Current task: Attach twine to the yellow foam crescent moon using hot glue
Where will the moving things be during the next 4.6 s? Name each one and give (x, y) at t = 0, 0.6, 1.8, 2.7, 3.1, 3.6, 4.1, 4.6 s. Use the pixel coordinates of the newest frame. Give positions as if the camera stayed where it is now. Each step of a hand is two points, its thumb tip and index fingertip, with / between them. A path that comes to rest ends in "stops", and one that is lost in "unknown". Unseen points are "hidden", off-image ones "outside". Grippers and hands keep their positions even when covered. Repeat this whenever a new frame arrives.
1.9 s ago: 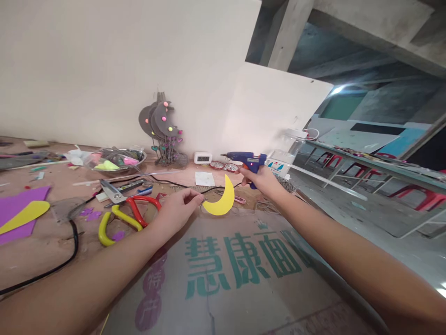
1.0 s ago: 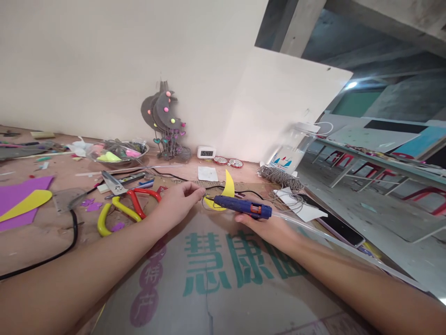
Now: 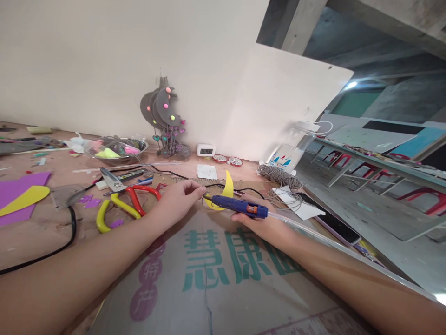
yellow foam crescent moon: (226, 194) (226, 193) (224, 192) (226, 199) (226, 199) (227, 197) (222, 184) (222, 187)
blue hot glue gun: (240, 207) (240, 206) (242, 204) (259, 174) (251, 163) (225, 161) stops
piece of thin twine: (206, 197) (206, 197) (206, 196) (207, 195) (206, 194) (206, 195) (202, 184) (202, 185)
left hand: (206, 189)/(203, 196) (206, 189)/(203, 197) (206, 188)/(203, 196) (206, 190)/(203, 195) (205, 191)/(203, 196) (206, 187)/(204, 194) (200, 178)/(198, 188) (202, 180)/(199, 190)
right hand: (231, 215)/(229, 202) (231, 214)/(229, 203) (233, 211)/(231, 200) (258, 178)/(250, 189) (250, 167)/(248, 173) (226, 164)/(229, 166) (245, 175)/(235, 168) (221, 221)/(214, 224)

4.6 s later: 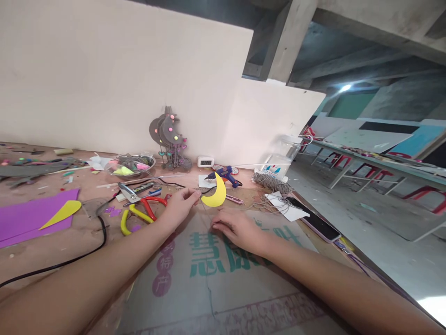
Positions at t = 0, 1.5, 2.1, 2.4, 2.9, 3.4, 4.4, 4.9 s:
yellow foam crescent moon: (218, 196) (220, 197) (217, 212) (217, 212) (217, 213) (218, 214) (215, 212) (216, 209)
piece of thin twine: (202, 195) (204, 202) (208, 205) stops
left hand: (202, 191)/(200, 199) (204, 196)/(200, 203) (207, 200)/(204, 206) (207, 201)/(205, 207) (207, 202)/(205, 208) (209, 204)/(207, 209) (207, 201)/(205, 207) (209, 202)/(207, 206)
right hand: (217, 224)/(212, 226) (211, 209)/(208, 210) (214, 202)/(213, 203) (217, 203)/(215, 204) (218, 204)/(216, 204) (217, 203)/(215, 203) (215, 206)/(214, 207) (215, 204)/(216, 207)

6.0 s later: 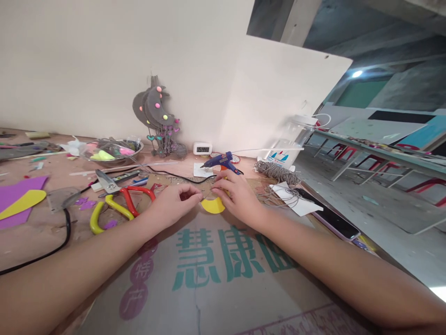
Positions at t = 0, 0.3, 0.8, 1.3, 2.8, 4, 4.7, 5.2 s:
yellow foam crescent moon: (215, 206) (220, 207) (229, 209) (228, 215) (220, 208) stops
small pink thread snips: hidden (235, 191) (235, 191) hidden (218, 194) (215, 199) stops
right hand: (216, 189)/(213, 190) (231, 172)/(226, 177) (233, 176)/(230, 178) (235, 178)/(233, 181) (223, 198)/(214, 185) (220, 202)/(214, 194) stops

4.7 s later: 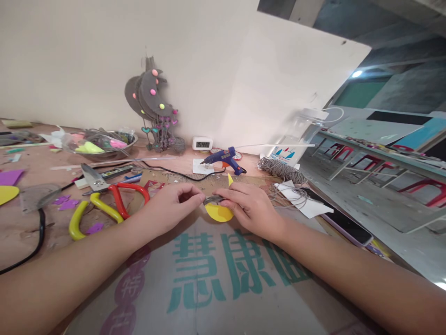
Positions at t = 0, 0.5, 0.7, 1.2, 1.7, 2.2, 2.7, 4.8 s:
yellow foam crescent moon: (221, 213) (221, 213) (221, 213) (222, 215) (221, 213) (226, 212) (232, 206) (210, 224)
small pink thread snips: (216, 199) (216, 199) (216, 199) (216, 201) (216, 198) (224, 187) hidden (237, 185)
left hand: (204, 196)/(203, 204) (204, 195)/(203, 204) (204, 196)/(204, 204) (204, 197)/(203, 205) (205, 195)/(203, 204) (204, 196)/(202, 205) (203, 193)/(203, 201) (197, 186)/(199, 194)
right hand: (224, 202)/(215, 193) (224, 203)/(215, 194) (224, 203)/(216, 194) (224, 202)/(215, 196) (225, 202)/(216, 192) (234, 188)/(223, 183) (236, 179)/(228, 169) (229, 167)/(231, 159)

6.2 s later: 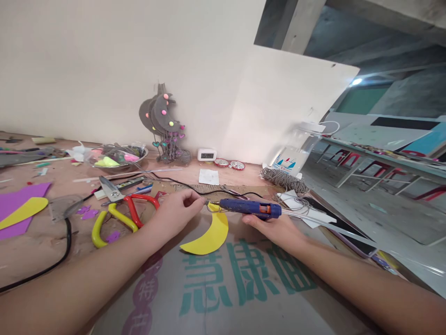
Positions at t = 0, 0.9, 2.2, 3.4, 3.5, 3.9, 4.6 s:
blue hot glue gun: (252, 208) (248, 211) (250, 209) (258, 196) (263, 189) (244, 167) (224, 168)
right hand: (242, 216)/(245, 214) (239, 218)/(241, 213) (239, 216)/(242, 213) (256, 200)/(253, 219) (261, 193)/(253, 210) (242, 172)/(240, 174) (236, 175)/(236, 170)

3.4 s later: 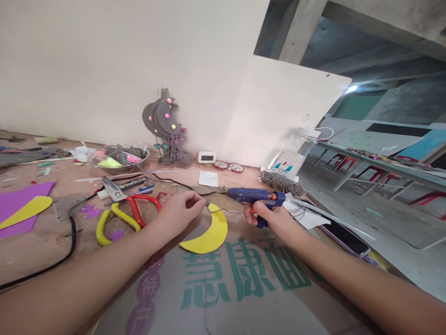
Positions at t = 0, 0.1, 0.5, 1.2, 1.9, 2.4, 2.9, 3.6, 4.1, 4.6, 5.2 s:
yellow foam crescent moon: (213, 237) (212, 237) (214, 237) (215, 239) (212, 238) (215, 247) (216, 250) (218, 258) (215, 240) stops
blue hot glue gun: (256, 197) (261, 191) (244, 170) (225, 170) stops
left hand: (206, 201)/(203, 209) (206, 201)/(204, 209) (206, 202)/(205, 209) (205, 201)/(205, 209) (207, 202)/(204, 209) (211, 208)/(208, 215) (211, 211)/(207, 219) (213, 214)/(211, 222) (208, 202)/(207, 209) (209, 206)/(213, 201) (209, 205)/(211, 203)
right hand: (254, 202)/(252, 220) (260, 195)/(251, 211) (242, 175)/(240, 177) (235, 177)/(236, 173) (226, 215)/(225, 215) (221, 209)/(220, 211) (227, 204)/(226, 207) (227, 204)/(222, 203) (225, 210)/(230, 223) stops

